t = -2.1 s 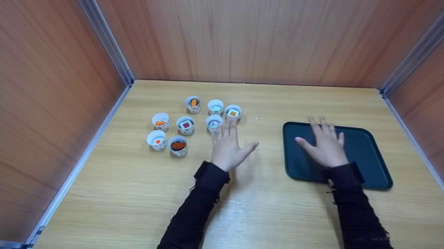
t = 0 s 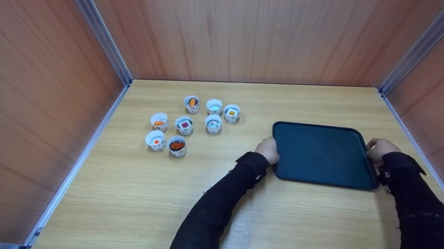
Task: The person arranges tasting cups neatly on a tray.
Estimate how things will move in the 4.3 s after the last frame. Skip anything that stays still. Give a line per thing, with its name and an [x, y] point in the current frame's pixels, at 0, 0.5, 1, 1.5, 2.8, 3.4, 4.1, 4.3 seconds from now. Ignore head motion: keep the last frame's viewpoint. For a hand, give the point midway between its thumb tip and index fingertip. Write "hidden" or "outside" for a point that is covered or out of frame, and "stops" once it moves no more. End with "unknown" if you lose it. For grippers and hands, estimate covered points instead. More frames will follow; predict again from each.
dark green tray: [323, 155] [308, 155] [291, 156] [275, 159] [269, 162] stops
paper cup with red roe sushi: [177, 146] [177, 146] [177, 146] [177, 146] [177, 146] [178, 144] [186, 143] [205, 138]
left hand: [272, 150] [256, 148] [240, 152] [225, 155] [200, 140] [179, 143] [185, 139] [204, 136]

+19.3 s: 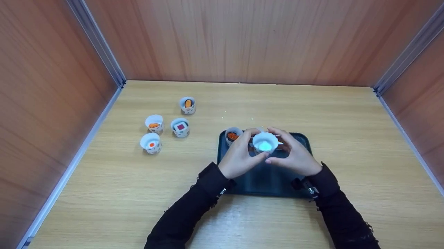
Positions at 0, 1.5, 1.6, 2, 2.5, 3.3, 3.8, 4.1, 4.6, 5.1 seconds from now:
paper cup with mint green sushi: [265, 145] [313, 137] [309, 139] [301, 141] stops
left hand: [261, 143] [218, 158] [217, 158] [217, 158] [217, 158] [217, 158] [216, 152] [201, 133] [185, 122] [182, 124]
right hand: [264, 144] [307, 136] [304, 138] [296, 140] [295, 140] [311, 147] [307, 159] stops

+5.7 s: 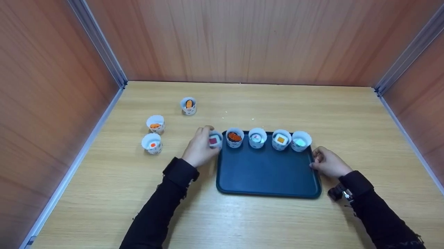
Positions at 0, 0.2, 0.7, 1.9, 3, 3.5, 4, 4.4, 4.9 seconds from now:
paper cup with magenta-centered square sushi: [214, 140] [224, 148] [235, 162] [234, 163] [234, 163] [234, 163] [234, 163] hidden hidden
paper cup with orange-dotted white sushi: [152, 144] [152, 144] [152, 144] [152, 144] [154, 142] [169, 144] [218, 146] [255, 153] [263, 159]
left hand: [212, 138] [223, 147] [234, 162] [172, 134] [152, 141] [167, 142] [217, 144] [253, 152] [261, 159]

